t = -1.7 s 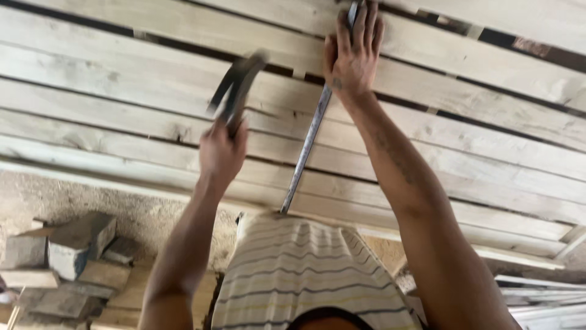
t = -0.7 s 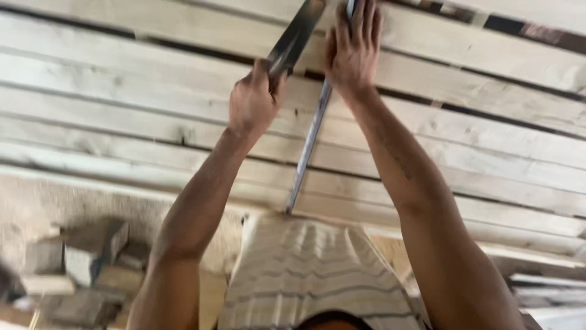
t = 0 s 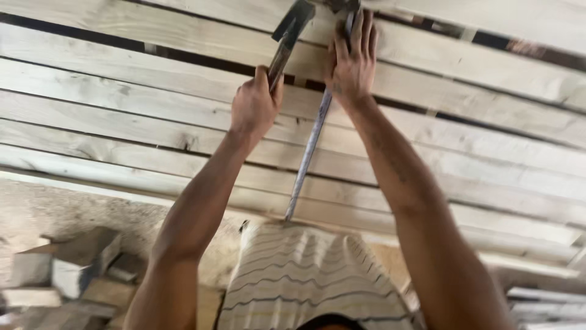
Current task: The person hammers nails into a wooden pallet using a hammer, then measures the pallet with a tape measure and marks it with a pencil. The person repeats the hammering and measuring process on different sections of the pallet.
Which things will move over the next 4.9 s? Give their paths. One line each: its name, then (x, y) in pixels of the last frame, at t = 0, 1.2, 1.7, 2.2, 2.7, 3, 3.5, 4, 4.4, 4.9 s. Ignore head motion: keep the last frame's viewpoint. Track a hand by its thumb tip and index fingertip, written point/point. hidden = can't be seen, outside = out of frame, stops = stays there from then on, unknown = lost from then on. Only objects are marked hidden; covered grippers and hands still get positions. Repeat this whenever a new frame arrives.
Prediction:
claw hammer: (285, 48) (206, 116) (206, 116) (206, 116) (206, 116) (206, 116) (206, 116) (212, 110) (192, 131) (76, 47)
tape measure: (319, 126) (321, 116) (221, 85) (160, 76) (167, 77) (174, 77) (177, 72) (152, 51) (159, 55) (153, 56)
left hand: (282, 75)/(272, 72) (282, 216)/(278, 213) (174, 186)/(173, 188) (158, 173)/(155, 176) (161, 187)/(157, 191) (163, 186)/(160, 189) (163, 183)/(155, 187) (190, 127)/(190, 97) (162, 146)/(161, 120) (81, 64)/(49, 27)
right hand: (335, 34)/(338, 13) (350, 37)/(363, 17) outside/(262, 1) outside (154, 8)/outside (166, 22)/outside (165, 20)/outside (162, 19)/outside (168, 23)/outside (164, 19)/outside

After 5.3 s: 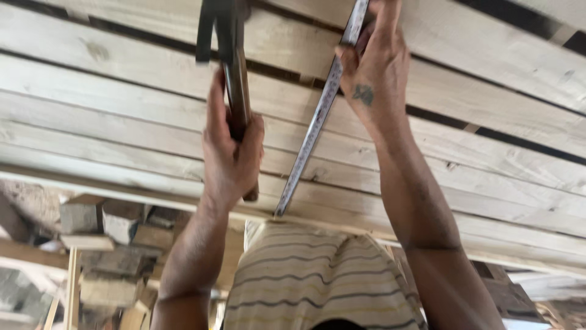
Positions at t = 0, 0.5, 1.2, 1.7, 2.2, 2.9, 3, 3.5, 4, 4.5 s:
claw hammer: (234, 82) (287, 40) (315, 70) (274, 133) (254, 183) (274, 120) (299, 115) (273, 92) (241, 161) (241, 161)
tape measure: (323, 106) (321, 117) (308, 118) (307, 124) (268, 221) (338, 121) (334, 130) (339, 118) (355, 103) (207, 102)
left hand: (254, 119)/(217, 72) (288, 91)/(262, 46) (318, 123)/(301, 67) (314, 146)/(299, 114) (290, 227)/(276, 203) (303, 172)/(289, 150) (298, 147)/(283, 130) (247, 132)/(238, 108) (282, 221)/(274, 202) (153, 219)/(174, 207)
right hand: (339, 45)/outside (337, 48)/(369, 8) (340, 41)/outside (328, 64)/(370, 17) (341, 13)/(376, 17) (398, 7)/(395, 33) (400, 12)/(398, 35) (401, 7)/(401, 29) outside/(410, 1) outside

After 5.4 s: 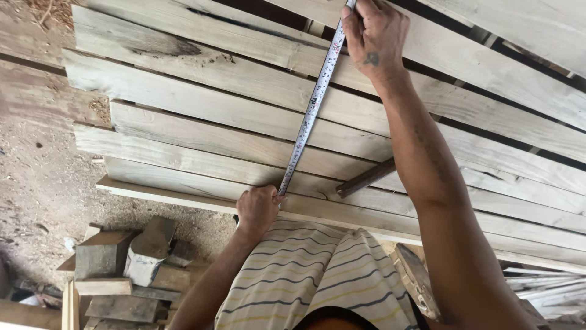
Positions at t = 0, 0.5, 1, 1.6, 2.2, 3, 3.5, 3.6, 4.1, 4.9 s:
claw hammer: (375, 174) (375, 174) (375, 174) (375, 174) (421, 153) (276, 84) (300, 38) (305, 64) (320, 22) (307, 41)
tape measure: (317, 99) (320, 92) (321, 91) (322, 92) (327, 113) (329, 111) (322, 115) (321, 117) (332, 112) (321, 121)
left hand: (286, 199)/(273, 201) (286, 196)/(272, 198) (286, 196)/(271, 199) (286, 194)/(273, 197) (353, 192)/(349, 170) (285, 124)/(272, 115) (295, 72)/(286, 55) (298, 75)/(288, 53) (310, 74)/(294, 64) (297, 81)/(283, 73)
right hand: (349, 5)/(353, 19) (335, 39)/(346, 41) (332, 40)/(344, 41) (339, 39)/(352, 33) (358, 29)/outside (352, 18)/outside (349, 23)/outside (354, 26)/outside (355, 24)/outside (355, 28)/outside

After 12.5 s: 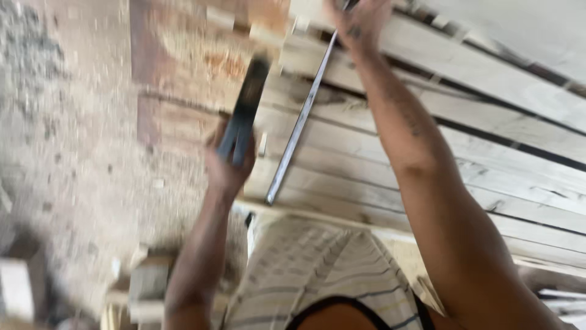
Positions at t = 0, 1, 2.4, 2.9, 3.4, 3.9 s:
claw hammer: (244, 115) (347, 239) outside outside outside outside
tape measure: (307, 108) (430, 245) outside outside outside hidden
left hand: (251, 126)/(245, 125) (351, 268)/(347, 243) outside outside outside outside
right hand: outside (490, 251)/(514, 242) outside outside outside outside

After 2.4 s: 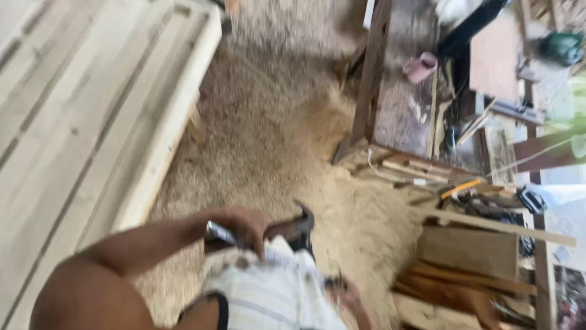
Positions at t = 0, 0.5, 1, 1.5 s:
claw hammer: (275, 231) (321, 174) (327, 116) (303, 92)
tape measure: (288, 261) (337, 201) (361, 157) hidden
left hand: (261, 263)/(267, 248) (323, 197)/(315, 184) (336, 123)/(327, 126) (318, 98)/(309, 107)
right hand: (325, 293)/(329, 285) (370, 210)/(368, 200) (365, 159)/(365, 154) (417, 116)/(422, 126)

